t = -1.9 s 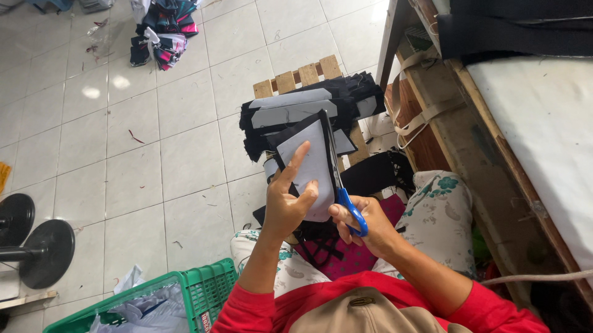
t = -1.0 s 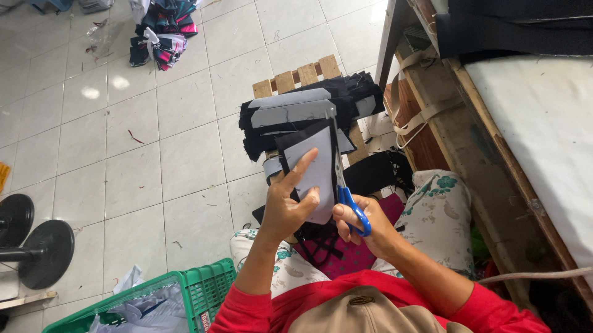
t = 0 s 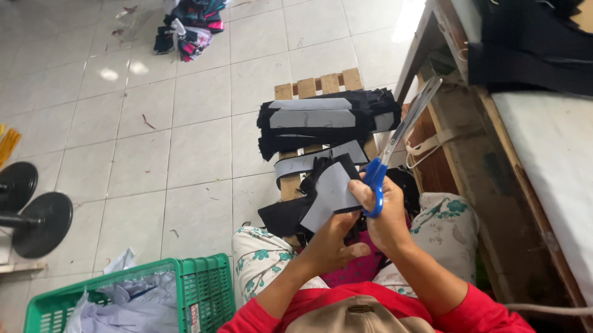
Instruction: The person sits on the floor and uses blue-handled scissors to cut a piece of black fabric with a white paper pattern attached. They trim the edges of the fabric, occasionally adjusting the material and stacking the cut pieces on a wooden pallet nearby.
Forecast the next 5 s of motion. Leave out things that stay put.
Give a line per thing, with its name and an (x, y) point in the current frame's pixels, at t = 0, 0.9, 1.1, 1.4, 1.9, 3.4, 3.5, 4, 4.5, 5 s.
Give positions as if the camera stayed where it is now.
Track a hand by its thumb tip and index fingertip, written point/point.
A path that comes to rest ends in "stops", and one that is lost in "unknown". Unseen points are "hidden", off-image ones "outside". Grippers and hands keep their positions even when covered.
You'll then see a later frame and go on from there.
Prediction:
blue-handled scissors: (384, 155) (347, 172) (341, 188) (341, 193) (344, 200) (344, 199) (344, 200) (343, 202) (345, 202) (346, 207)
black fabric strip with white pattern: (331, 192) (271, 158) (263, 152) (279, 149) (279, 148) (288, 152) (287, 151) (288, 155) (290, 158) (292, 160)
left hand: (383, 248)/(376, 219) (289, 156)/(300, 168) (282, 146)/(296, 158) (306, 151)/(313, 158) (303, 146)/(304, 152) (314, 158)/(307, 157) (310, 158)/(303, 158) (313, 160)/(304, 158) (320, 159)/(314, 165) (318, 168)/(313, 173)
right hand: (353, 179)/(358, 181) (336, 211)/(338, 198) (337, 228)/(335, 220) (336, 234)/(335, 227) (340, 237)/(339, 231) (338, 230)/(349, 237) (337, 231)/(349, 238) (338, 233)/(348, 240) (341, 234)/(345, 239) (341, 236)/(351, 244)

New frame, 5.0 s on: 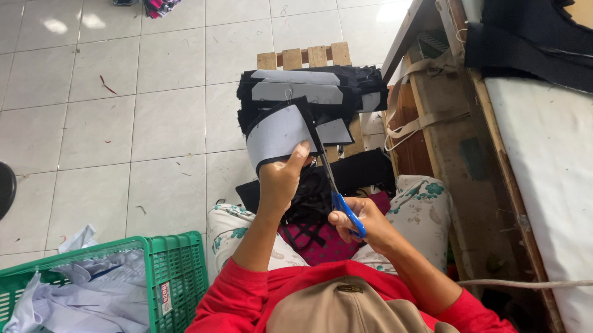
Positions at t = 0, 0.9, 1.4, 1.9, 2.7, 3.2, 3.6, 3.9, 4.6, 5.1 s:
blue-handled scissors: (334, 187) (330, 197) (330, 195) (331, 196) (334, 196) (335, 196) (337, 194) (343, 191) (365, 189) (396, 198)
black fabric strip with white pattern: (279, 135) (265, 143) (276, 146) (279, 149) (289, 163) (292, 169) (295, 173) (294, 173) (302, 156) (338, 121)
left hand: (308, 146)/(300, 150) (295, 150)/(286, 160) (301, 161)/(302, 171) (308, 165)/(300, 172) (321, 180)/(309, 179) (325, 188)/(310, 180) (330, 187)/(317, 181) (327, 188)/(314, 177) (314, 178)/(306, 164) (313, 131)/(331, 110)
right hand: (328, 217)/(336, 224) (327, 228)/(333, 232) (325, 225)/(332, 231) (324, 225)/(333, 233) (324, 222)/(332, 233) (324, 223)/(332, 233) (325, 223)/(331, 234) (331, 215)/(335, 229) (349, 213)/(353, 221) (380, 216)/(381, 223)

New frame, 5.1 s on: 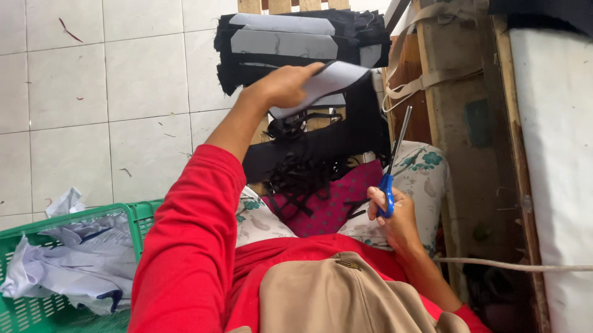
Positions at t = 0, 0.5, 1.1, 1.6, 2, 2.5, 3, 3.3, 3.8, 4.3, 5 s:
blue-handled scissors: (389, 170) (381, 173) (374, 179) (371, 178) (406, 154) (417, 119) (423, 111) (418, 112) (390, 103) (313, 164) (317, 169)
black fabric strip with white pattern: (329, 80) (306, 69) stops
black fabric strip with white pattern: (317, 146) (317, 146) (293, 170) (290, 171) (340, 224) (353, 176) (338, 186) (332, 177) (286, 195) (214, 146) (245, 137)
left hand: (300, 92)/(321, 66) (274, 156)/(265, 138) (266, 170)/(254, 141) (254, 164)/(250, 156) (317, 199)/(337, 181) (345, 175)/(338, 174) (276, 133)/(284, 138) (363, 234)/(366, 184) (329, 187)/(308, 166) (282, 111)/(279, 115) (287, 119)/(276, 125)
right hand: (370, 189)/(371, 196) (362, 189)/(365, 199) (355, 197)/(359, 209) (354, 198)/(357, 207) (376, 182)/(375, 173) (375, 157)/(375, 156) (369, 147)/(378, 143) (355, 150)/(365, 146) (335, 138)/(346, 130) (311, 209)/(305, 197) (313, 207)/(316, 207)

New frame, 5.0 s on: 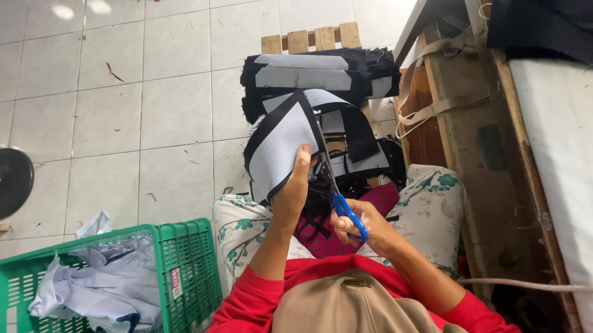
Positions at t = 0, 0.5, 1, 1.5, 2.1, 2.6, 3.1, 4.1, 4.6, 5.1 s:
blue-handled scissors: (335, 189) (334, 199) (335, 197) (338, 195) (335, 203) (340, 196) (340, 200) (346, 200) (336, 212) (335, 208)
black fabric strip with white pattern: (282, 148) (277, 151) (282, 161) (291, 172) (284, 173) (296, 183) (295, 186) (295, 185) (259, 151) (285, 151)
left hand: (307, 141)/(298, 147) (314, 149)/(298, 153) (320, 163)/(308, 165) (328, 178)/(321, 166) (317, 178)/(301, 178) (325, 187)/(318, 183) (325, 198)/(325, 191) (318, 188)/(313, 180) (263, 157)/(251, 147) (283, 160)/(236, 115)
right hand: (331, 224)/(334, 225) (326, 225)/(336, 234) (324, 223)/(335, 234) (324, 220)/(331, 231) (328, 234)/(328, 236) (331, 224)/(328, 230) (330, 227)/(329, 234) (335, 225)/(336, 238) (331, 241)/(335, 245) (331, 237)/(334, 241)

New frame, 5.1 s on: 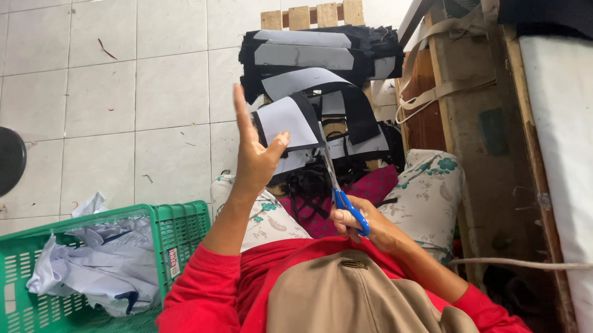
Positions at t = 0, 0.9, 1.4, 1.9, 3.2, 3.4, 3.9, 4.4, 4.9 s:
black fabric strip with white pattern: (287, 123) (283, 127) (281, 127) (290, 126) (294, 127) (296, 133) (296, 135) (303, 149) (308, 154)
left hand: (285, 133)/(237, 83) (281, 143)/(262, 102) (278, 144)/(261, 102) (287, 144)/(273, 100) (290, 146)/(277, 102) (295, 154)/(287, 108) (297, 157)/(285, 108) (308, 176)/(298, 116) (314, 176)/(306, 120)
right hand: (331, 214)/(334, 218) (327, 218)/(330, 221) (326, 218)/(335, 225) (328, 219)/(336, 225) (332, 221)/(342, 232) stops

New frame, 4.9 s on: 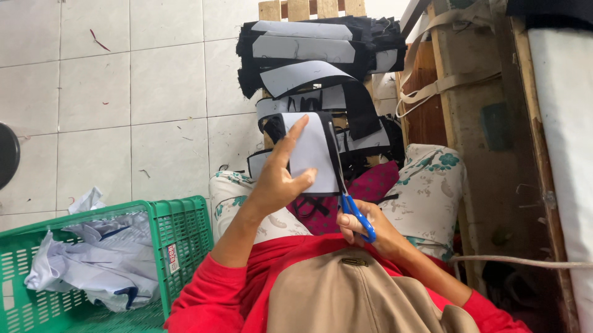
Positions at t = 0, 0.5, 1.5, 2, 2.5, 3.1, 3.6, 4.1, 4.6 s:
black fabric strip with white pattern: (309, 152) (308, 148) (307, 145) (310, 153) (311, 154) (316, 162) (315, 163) (318, 167) (316, 168)
left hand: (314, 174)/(306, 116) (311, 153)/(303, 113) (313, 147)/(301, 104) (315, 159)/(303, 106) (321, 163)/(305, 105) (316, 164)/(311, 112) (314, 164)/(303, 108) (316, 163)/(313, 111) (314, 163)/(307, 106)
right hand: (336, 217)/(342, 226) (331, 212)/(345, 225) (324, 200)/(334, 211) (327, 200)/(329, 208) (327, 202)/(337, 215) (326, 201)/(323, 203) (324, 203)/(326, 209) (330, 203)/(327, 205) (326, 205)/(329, 210)

